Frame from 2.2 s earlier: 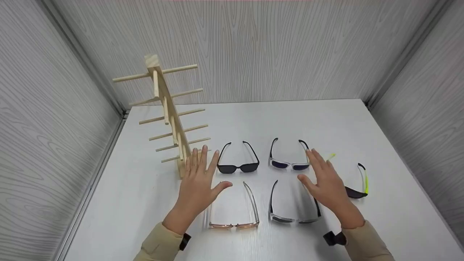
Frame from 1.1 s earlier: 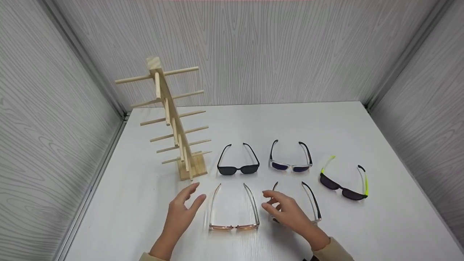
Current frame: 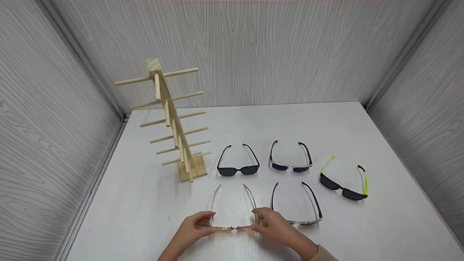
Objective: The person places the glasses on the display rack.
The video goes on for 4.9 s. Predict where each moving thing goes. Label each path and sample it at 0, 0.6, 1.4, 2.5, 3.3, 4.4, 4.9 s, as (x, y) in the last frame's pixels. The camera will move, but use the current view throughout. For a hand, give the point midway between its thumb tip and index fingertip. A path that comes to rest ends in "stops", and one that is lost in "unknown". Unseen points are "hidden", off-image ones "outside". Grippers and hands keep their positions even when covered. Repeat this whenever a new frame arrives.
orange-tinted glasses: (234, 228) (233, 228) (229, 220) (217, 205) (206, 198) (192, 182) (190, 179)
left hand: (213, 216) (211, 217) (205, 211) (193, 200) (181, 193) (169, 177) (168, 173)
right hand: (248, 216) (246, 217) (245, 205) (231, 188) (219, 181) (206, 167) (204, 165)

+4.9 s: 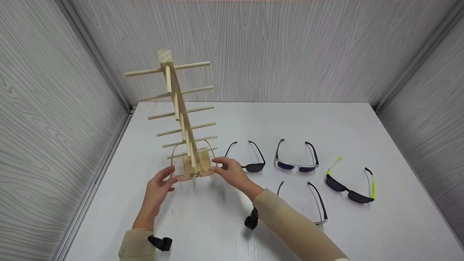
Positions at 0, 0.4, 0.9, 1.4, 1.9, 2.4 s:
left hand: (173, 167) (173, 165) (167, 165) (169, 172) (174, 176) (198, 175)
right hand: (209, 160) (211, 158) (218, 157) (234, 162) (252, 167) (275, 173)

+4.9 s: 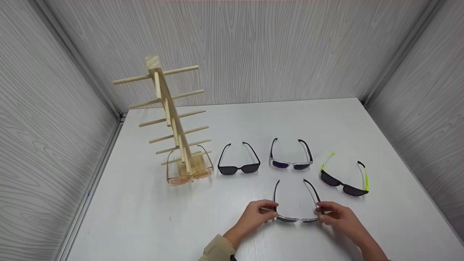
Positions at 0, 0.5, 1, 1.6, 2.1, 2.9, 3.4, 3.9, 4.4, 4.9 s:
clear-framed sunglasses with gray lenses: (299, 220) (297, 218) (294, 212) (286, 202) (277, 194) (260, 190) (244, 188) (231, 185) (218, 182) (205, 180)
left hand: (274, 206) (273, 204) (270, 198) (260, 189) (250, 181) (233, 177) (216, 178) (202, 176) (189, 176) (174, 174)
right hand: (314, 206) (312, 205) (311, 199) (304, 190) (294, 181) (278, 176) (262, 171) (248, 166) (234, 162) (221, 158)

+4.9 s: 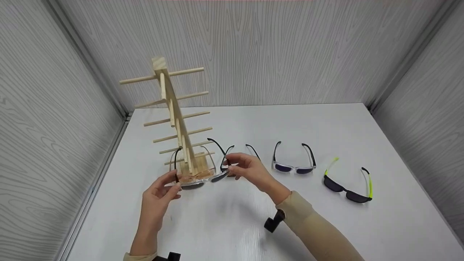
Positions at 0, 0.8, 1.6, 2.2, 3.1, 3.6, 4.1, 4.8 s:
clear-framed sunglasses with gray lenses: (207, 181) (192, 172) stops
left hand: (176, 174) (162, 162) (163, 158) (160, 164) (160, 178) (170, 184) (184, 187) (203, 185)
right hand: (223, 160) (209, 152) (209, 152) (214, 153) (225, 161) (233, 166) (242, 169) (258, 168)

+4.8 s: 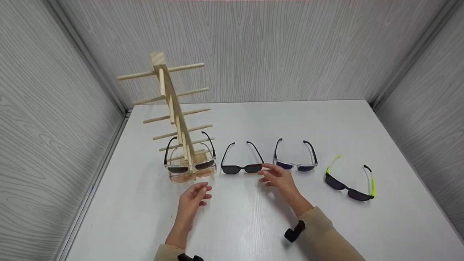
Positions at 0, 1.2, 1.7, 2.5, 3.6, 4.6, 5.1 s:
left hand: (203, 182) (222, 173) (223, 170) (228, 168) (228, 165) (225, 164) (221, 165)
right hand: (259, 165) (262, 163) (262, 163) (263, 161) (266, 161) (265, 158) (262, 153)

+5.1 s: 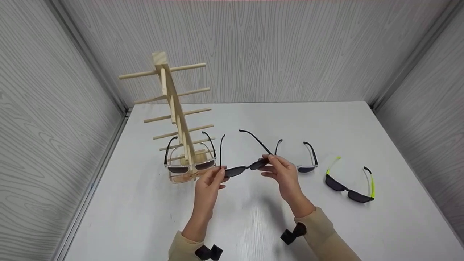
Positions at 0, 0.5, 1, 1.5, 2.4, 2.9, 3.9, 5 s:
black sunglasses: (247, 167) (241, 163) (229, 159) (217, 160) (195, 157) (187, 153) stops
left hand: (222, 165) (216, 165) (203, 164) (191, 165) (165, 155) (156, 150) (155, 151) (166, 170)
right hand: (262, 153) (255, 146) (241, 141) (229, 140) (214, 142) (208, 142) (208, 145) (226, 160)

